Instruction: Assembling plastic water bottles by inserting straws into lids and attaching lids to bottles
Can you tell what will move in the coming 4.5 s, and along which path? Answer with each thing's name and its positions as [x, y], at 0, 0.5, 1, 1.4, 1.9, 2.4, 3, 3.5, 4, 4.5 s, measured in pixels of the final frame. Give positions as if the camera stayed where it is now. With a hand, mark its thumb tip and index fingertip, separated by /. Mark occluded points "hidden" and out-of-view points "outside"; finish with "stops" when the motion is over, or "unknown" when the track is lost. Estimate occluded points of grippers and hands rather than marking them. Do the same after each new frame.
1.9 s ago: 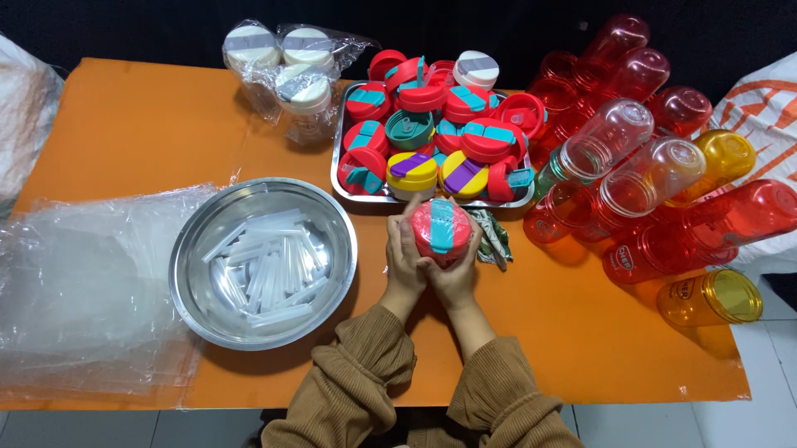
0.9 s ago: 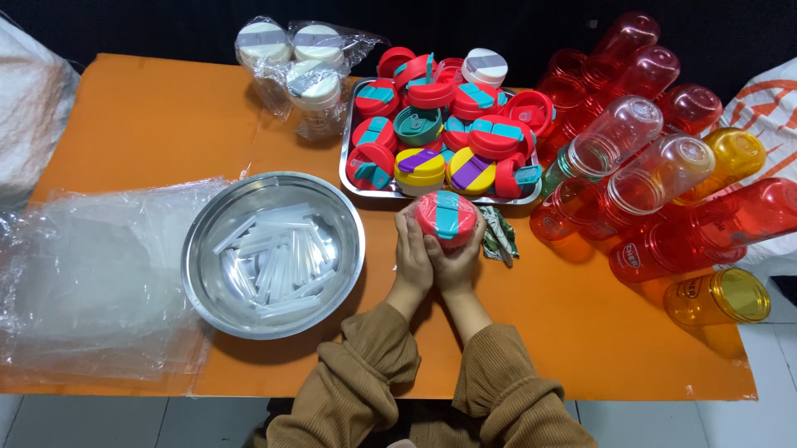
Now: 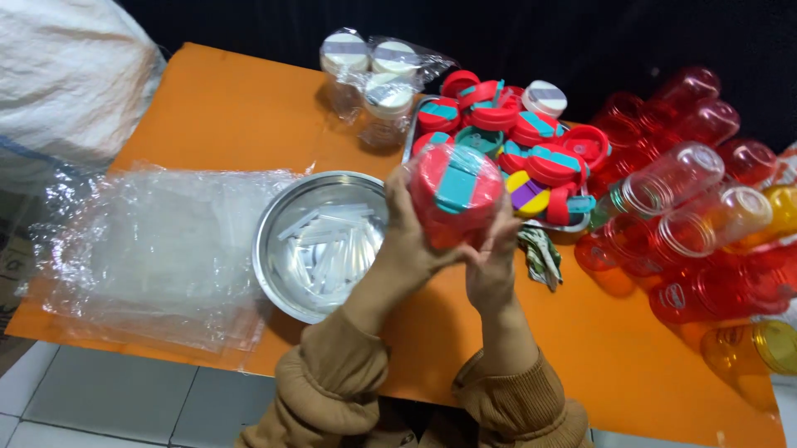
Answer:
plastic-wrapped red bottle with red and teal lid: [455, 202] [312, 86] [284, 61] [293, 61] [298, 55] [308, 73] stops
left hand: [482, 265]/[410, 162] [351, 143]/[298, 70] [301, 104]/[276, 49] [307, 102]/[284, 56] [310, 87]/[287, 63] [284, 97]/[270, 71] [318, 120]/[311, 113] [506, 238]/[514, 215] [622, 296]/[634, 286] [745, 388]/[715, 345]
right hand: [488, 227]/[495, 179] [335, 128]/[345, 107] [297, 107]/[312, 73] [301, 112]/[318, 81] [297, 111]/[311, 71] [304, 109]/[318, 74] [376, 137]/[371, 122] [522, 270]/[517, 246] [632, 313]/[628, 296] [734, 405]/[796, 409]

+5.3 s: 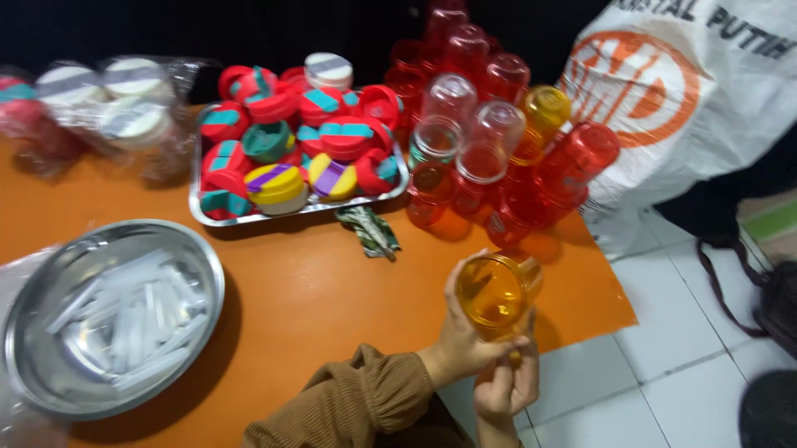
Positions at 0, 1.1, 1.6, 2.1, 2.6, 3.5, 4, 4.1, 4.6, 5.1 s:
yellow transparent bottle: [494, 299] [293, 252] [273, 244] [267, 253] [264, 248] [280, 250] [282, 251] [273, 250] [291, 250] [289, 250]
green and white patterned cloth: [369, 230] [348, 238] [259, 250] [253, 274] [250, 280] [265, 243] [273, 231] [279, 223] [275, 239] [275, 254]
left hand: [523, 342]/[465, 260] [264, 247]/[273, 216] [253, 236]/[269, 213] [248, 239]/[270, 217] [250, 236]/[269, 211] [257, 237]/[289, 231] [262, 234]/[287, 225] [247, 234]/[278, 218] [265, 230]/[270, 217] [265, 240]/[278, 221]
right hand: [505, 350]/[521, 327] [356, 242]/[356, 221] [269, 298]/[253, 274] [280, 329]/[257, 290] [276, 326]/[260, 296] [278, 267]/[269, 256] [283, 249]/[278, 244] [291, 240]/[282, 239] [287, 247]/[281, 244] [280, 269]/[278, 266]

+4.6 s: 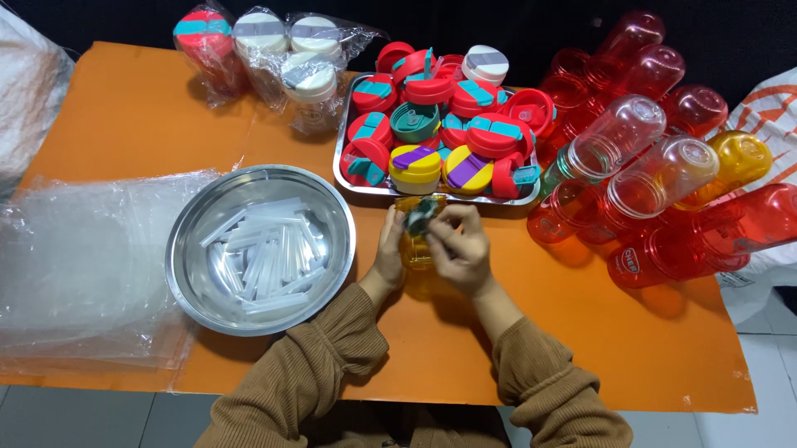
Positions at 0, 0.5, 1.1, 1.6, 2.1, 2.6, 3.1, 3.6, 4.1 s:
green and white patterned cloth: [420, 218] [416, 232] [421, 238] [425, 228] [434, 219] [440, 219] [443, 218] [447, 216] [437, 219]
left hand: [402, 205]/[397, 193] [393, 214]/[406, 199] [392, 211]/[406, 198] [396, 208]/[408, 199] [398, 211]/[411, 200] [400, 209]/[414, 198] [399, 206]/[418, 193] [397, 204]/[417, 196] [409, 213]/[424, 208]
right hand: [432, 230]/[428, 225] [420, 249]/[419, 245] [423, 252]/[423, 249] [430, 238]/[427, 231] [442, 230]/[431, 217] [451, 227]/[439, 216] [455, 227]/[442, 214] [458, 223]/[444, 211] [449, 230]/[435, 219]

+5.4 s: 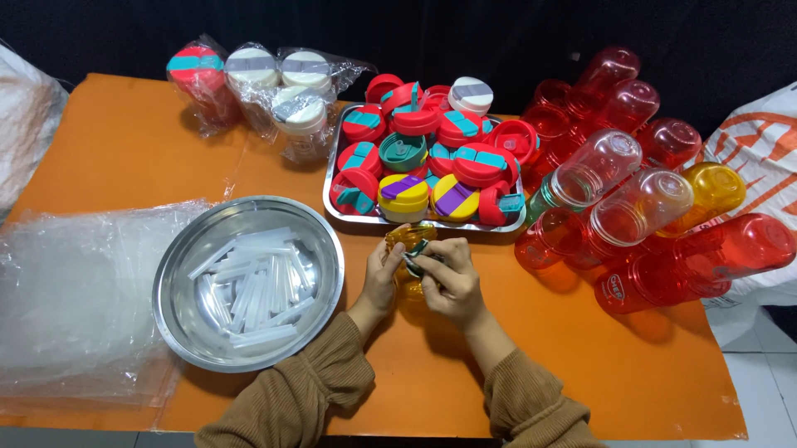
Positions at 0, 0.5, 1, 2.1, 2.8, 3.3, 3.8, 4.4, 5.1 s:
green and white patterned cloth: [415, 259] [394, 272] [397, 279] [398, 271] [422, 258] stops
left hand: [399, 240]/[410, 227] [380, 238]/[399, 224] [367, 238]/[410, 235] [373, 237]/[400, 230] [387, 239]/[405, 232] [383, 240]/[415, 234] [384, 240]/[404, 230] [379, 233]/[413, 231] [384, 238]/[411, 234]
right hand: [429, 267]/[414, 262] [401, 284]/[392, 278] [403, 284]/[394, 279] [401, 275]/[393, 272] [423, 258]/[418, 253] [430, 260]/[427, 260] [424, 259]/[422, 259] [432, 256]/[428, 251] [426, 262]/[424, 259]

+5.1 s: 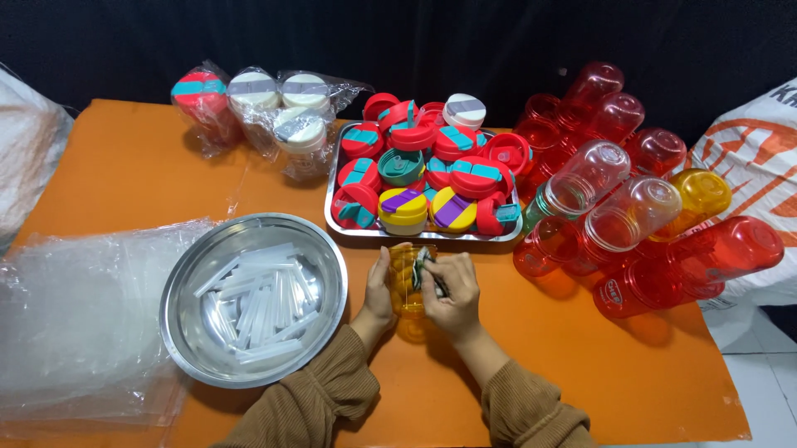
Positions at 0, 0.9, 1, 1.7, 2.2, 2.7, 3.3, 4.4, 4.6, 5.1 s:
green and white patterned cloth: [425, 269] [399, 289] [416, 275] [429, 268] [430, 260] [414, 259] [409, 268] [404, 294] stops
right hand: [425, 269]/[423, 266] [403, 289]/[404, 288] [420, 272]/[421, 273] [430, 263]/[435, 275] [430, 257]/[433, 262] [416, 261]/[418, 261] [408, 266]/[411, 271] [399, 293]/[407, 294] [401, 283]/[408, 286] [403, 286]/[411, 290]

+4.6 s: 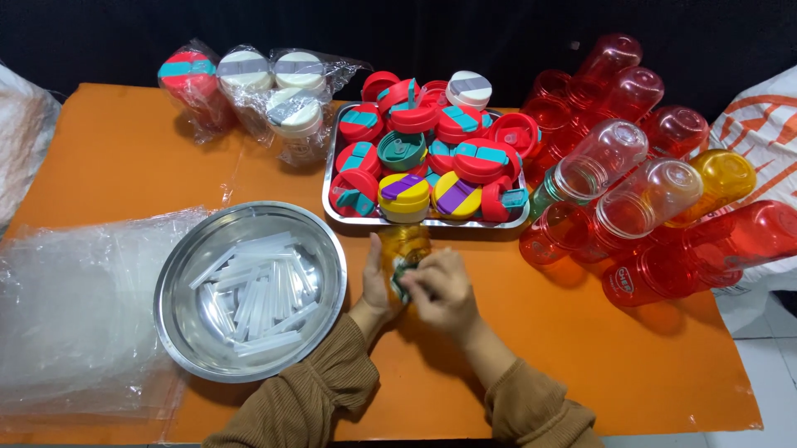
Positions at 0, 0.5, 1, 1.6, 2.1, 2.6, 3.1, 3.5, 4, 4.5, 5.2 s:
green and white patterned cloth: [405, 279] [407, 283] [427, 265] [398, 284] [436, 259] [438, 257] [427, 254] [417, 252] [404, 270] [433, 251] [421, 260]
left hand: [371, 233]/[423, 229] [374, 236]/[420, 233] [386, 237]/[423, 230] [366, 238]/[410, 231] [365, 235]/[402, 221] [390, 244]/[411, 232] [392, 245]/[411, 232] [392, 238]/[413, 235] [360, 234]/[412, 229] [389, 236]/[418, 229] [381, 236]/[428, 233]
right hand: [402, 277]/[409, 279] [404, 280]/[412, 283] [428, 262]/[432, 264] [398, 291]/[405, 290] [435, 252]/[436, 259] [436, 252]/[438, 246] [429, 257]/[427, 248] [425, 255]/[419, 244] [417, 299]/[405, 251] [434, 275]/[432, 234] [415, 280]/[407, 254]

